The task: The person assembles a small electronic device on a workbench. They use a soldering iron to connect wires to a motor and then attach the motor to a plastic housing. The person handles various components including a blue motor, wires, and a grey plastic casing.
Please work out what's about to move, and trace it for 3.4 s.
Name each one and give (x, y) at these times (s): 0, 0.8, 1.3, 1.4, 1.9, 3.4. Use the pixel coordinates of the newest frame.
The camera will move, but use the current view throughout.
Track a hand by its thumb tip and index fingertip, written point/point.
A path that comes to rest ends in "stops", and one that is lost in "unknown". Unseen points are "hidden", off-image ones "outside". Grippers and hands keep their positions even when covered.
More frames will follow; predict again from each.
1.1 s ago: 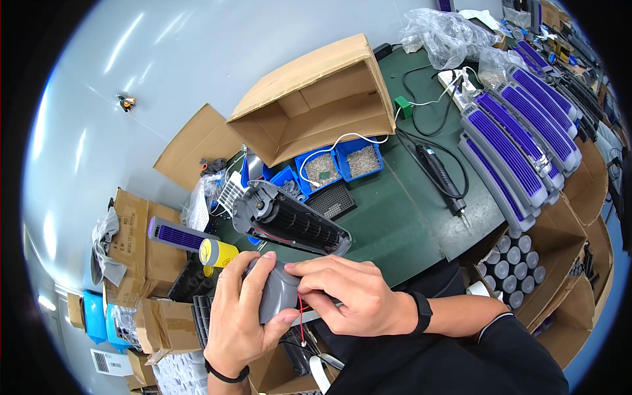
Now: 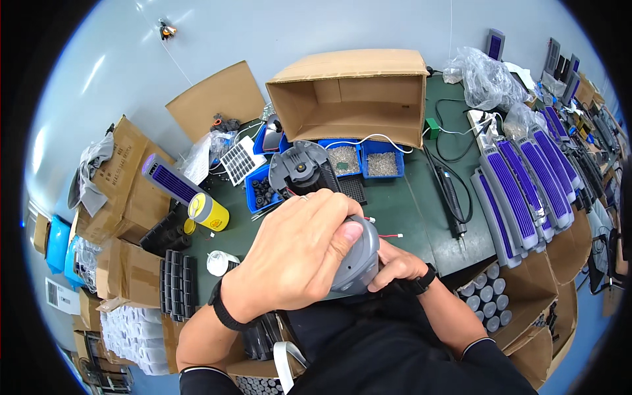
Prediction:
grey cylindrical plastic casing: (355, 263) (393, 208) (397, 157) (393, 159) (397, 155) (397, 155)
left hand: (353, 224)/(354, 221) (376, 370)/(404, 352) outside outside (408, 225)/(362, 172) (368, 297)/(366, 260)
right hand: (373, 291)/(336, 252) (372, 257)/(414, 200) (385, 197)/(416, 150) (383, 203)/(412, 154) (387, 93)/(399, 81) (434, 280)/(441, 270)

